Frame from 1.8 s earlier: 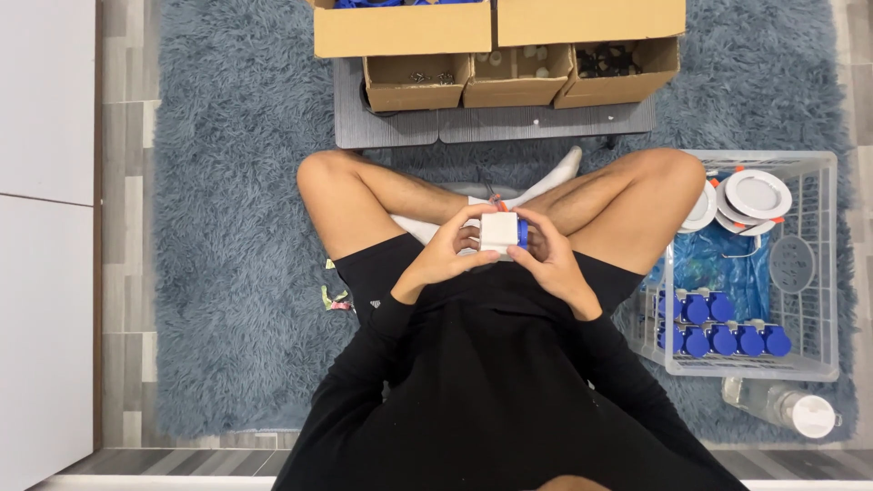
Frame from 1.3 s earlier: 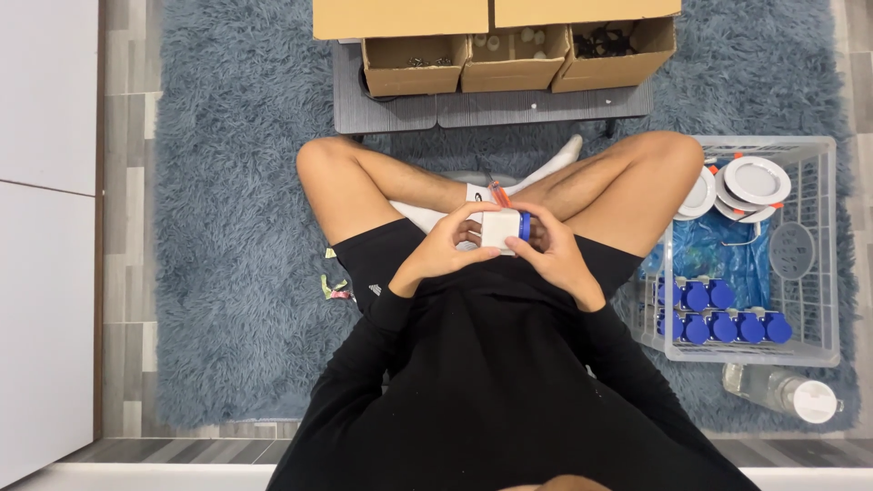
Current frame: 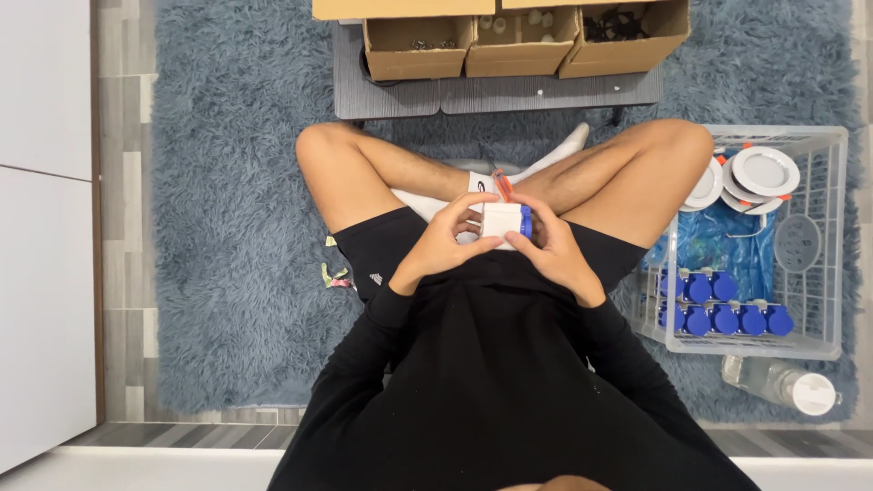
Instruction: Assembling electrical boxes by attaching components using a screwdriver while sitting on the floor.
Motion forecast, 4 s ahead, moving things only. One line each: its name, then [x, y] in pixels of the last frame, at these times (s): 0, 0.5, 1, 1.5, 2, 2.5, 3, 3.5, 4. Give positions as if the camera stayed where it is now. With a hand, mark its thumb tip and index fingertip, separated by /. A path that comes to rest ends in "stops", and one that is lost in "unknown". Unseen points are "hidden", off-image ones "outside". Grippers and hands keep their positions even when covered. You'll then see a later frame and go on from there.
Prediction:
assembled white socket box with blue lid: [506, 221] [502, 224] [496, 221] [493, 232] [501, 224] [502, 222] [501, 221] [507, 231] [509, 231]
left hand: [497, 243]/[496, 197] [490, 243]/[489, 198] [484, 242]/[483, 196] [474, 226]/[480, 197] [494, 248]/[494, 197] [497, 249]/[497, 191] [488, 229]/[493, 196] [491, 233]/[497, 200] [502, 258]/[501, 200]
right hand: [507, 237]/[513, 196] [499, 247]/[506, 202] [492, 246]/[497, 200] [496, 252]/[498, 211] [500, 247]/[509, 195] [502, 243]/[512, 197] [500, 248]/[510, 205] [508, 246]/[511, 212] [512, 245]/[521, 205]

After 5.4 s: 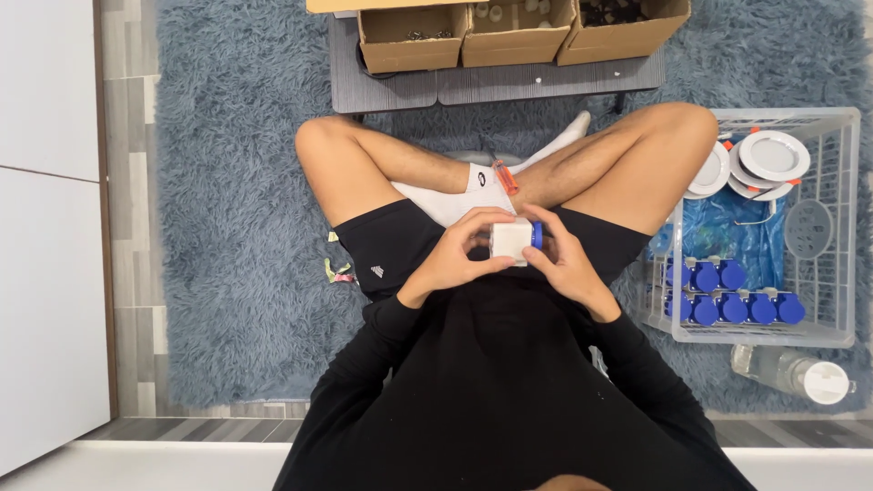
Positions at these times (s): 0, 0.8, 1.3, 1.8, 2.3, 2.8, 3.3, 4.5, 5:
assembled white socket box with blue lid: [516, 240] [518, 242] [513, 238] [508, 246] [514, 239] [523, 233] [553, 233] [743, 293] [751, 275]
left hand: [511, 263]/[513, 219] [513, 263]/[516, 220] [508, 262]/[506, 210] [499, 239]/[510, 219] [509, 260]/[508, 214] [517, 259]/[513, 215] [541, 262]/[546, 225] [499, 255]/[508, 241] unknown
right hand: [524, 251]/[527, 207] [517, 254]/[520, 216] [517, 259]/[524, 211] [509, 268]/[515, 233] [518, 261]/[524, 218] [520, 252]/[528, 213] [561, 241]/[558, 205] [735, 299]/[742, 277] [740, 272]/[752, 254]

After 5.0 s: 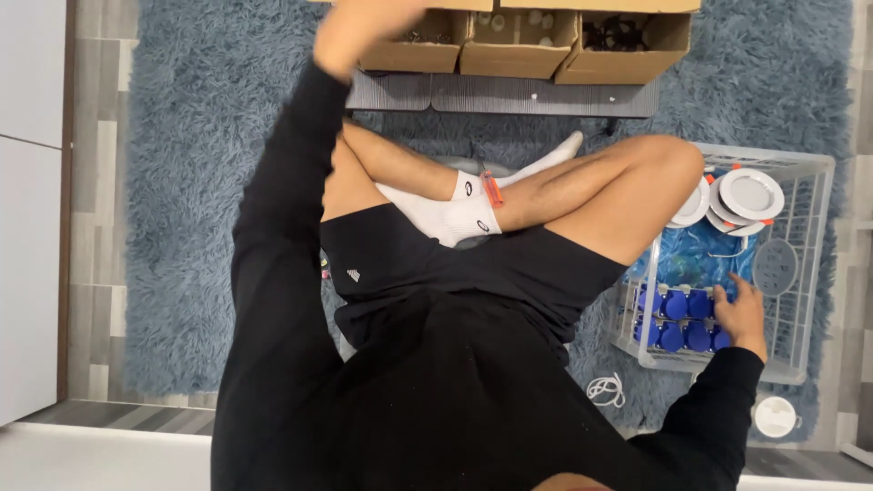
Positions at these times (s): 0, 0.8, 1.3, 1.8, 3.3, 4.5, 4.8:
blue socket insert with black back: hidden hidden outside [484, 83] [495, 85] stops
black rubber gasket: hidden hidden hidden hidden [508, 134] [500, 98] [499, 96]
right hand: [717, 289]/[731, 273] [706, 119]/[719, 92] [631, 49]/[630, 66] [605, 55]/[608, 64] [520, 135]/[517, 130] [510, 104]/[509, 103] [510, 108]/[509, 109]

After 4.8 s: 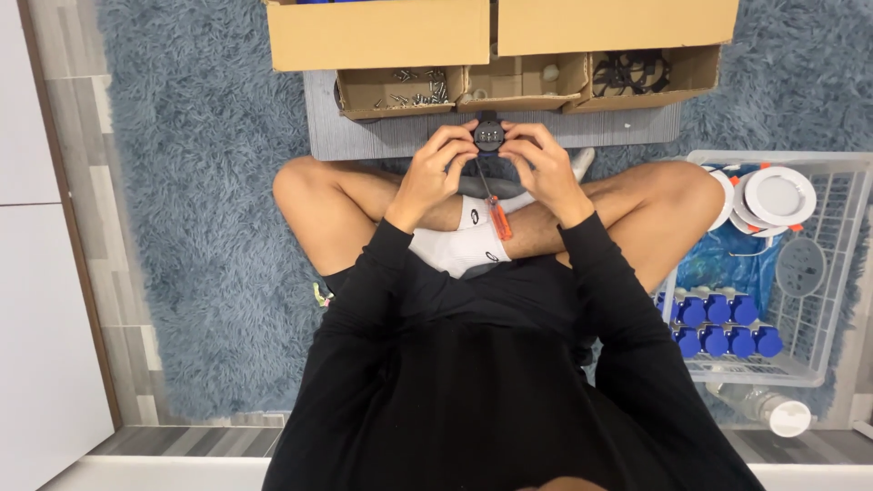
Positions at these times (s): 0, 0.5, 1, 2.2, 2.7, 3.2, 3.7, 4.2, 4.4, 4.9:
blue socket insert with black back: [488, 135] [484, 138] [489, 159] [471, 222] [431, 219] [417, 206] [471, 238] [488, 244] [467, 236] [417, 228]
black rubber gasket: [488, 136] [484, 139] [489, 156] [472, 221] [432, 220] [418, 206] hidden hidden hidden hidden
white plastic housing: hidden hidden hidden hidden hidden hidden [498, 226] [495, 243] [472, 233] [435, 223]
left hand: [475, 147]/[477, 151] [493, 155]/[474, 118] [493, 176]/[480, 141] [453, 220]/[463, 185] [406, 221]/[425, 182] [404, 215]/[401, 171] [482, 258]/[474, 218] [498, 269]/[495, 229] [477, 239]/[468, 189] [430, 220]/[425, 191]
right hand: [502, 147]/[501, 147] [505, 143]/[502, 139] [508, 149]/[505, 143] [474, 200]/[472, 192] unknown

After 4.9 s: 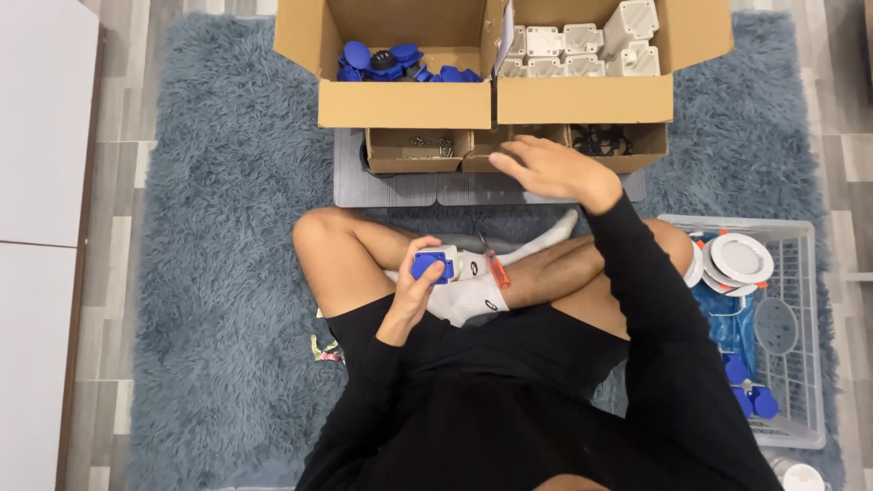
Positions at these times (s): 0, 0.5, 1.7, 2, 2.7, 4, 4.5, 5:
blue socket insert with black back: [431, 266] [429, 274] [430, 274] [433, 270] [446, 270] [499, 283] [500, 308] [492, 243]
white plastic housing: [446, 265] [443, 271] [447, 273] [452, 268] [461, 270] [495, 263] [510, 289] [500, 233]
small white round plug: hidden hidden [510, 127] [497, 218] [480, 272] hidden hidden hidden
left hand: [442, 260]/[438, 238] [443, 267]/[441, 249] [439, 265]/[443, 251] [440, 259]/[445, 247] [458, 263]/[459, 249] [516, 294]/[502, 251] [500, 309]/[523, 288] [517, 270]/[506, 224]
right hand: [493, 156]/[503, 150] [472, 139]/[490, 143] [508, 137]/[502, 128] [500, 224]/[499, 218] [483, 281]/[482, 270] [512, 256]/[507, 265] [508, 251]/[502, 276] [502, 284]/[509, 268]

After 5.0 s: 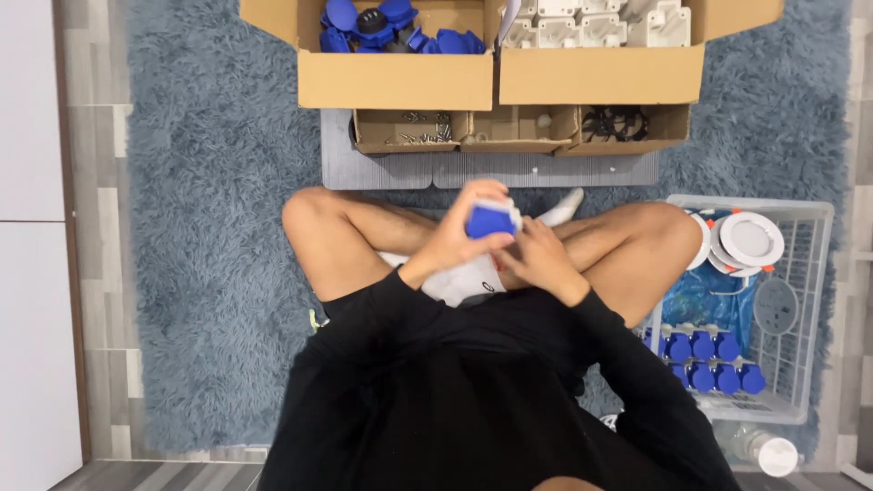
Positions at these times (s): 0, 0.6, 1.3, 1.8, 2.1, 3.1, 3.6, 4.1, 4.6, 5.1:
blue socket insert with black back: [490, 222] [491, 179] [490, 167] [488, 164] [488, 164] [488, 164] [482, 172] [480, 163] [482, 169] [482, 170]
white plastic housing: [499, 213] [488, 184] [487, 173] [483, 171] [483, 171] [483, 171] [478, 181] [478, 173] [478, 182] [478, 183]
orange-handled screwdriver: hidden [525, 234] [467, 130] [519, 117] [555, 120] [577, 145] [575, 132] [552, 120] [529, 107] [522, 114]
small metal screw: hidden hidden hidden hidden [430, 124] [447, 154] [488, 165] stops
left hand: [515, 251]/[506, 201] [506, 202]/[486, 155] [503, 192]/[484, 157] [472, 172]/[450, 145] [444, 134]/[432, 106] [448, 156]/[451, 144] [494, 188]/[482, 150] [498, 185]/[481, 159] stops
right hand: [499, 257]/[507, 239] [525, 245]/[519, 239] [499, 139]/[515, 120] [546, 125]/[569, 106] [601, 120]/[631, 105] [614, 146]/[650, 119] [618, 117]/[688, 70] unknown

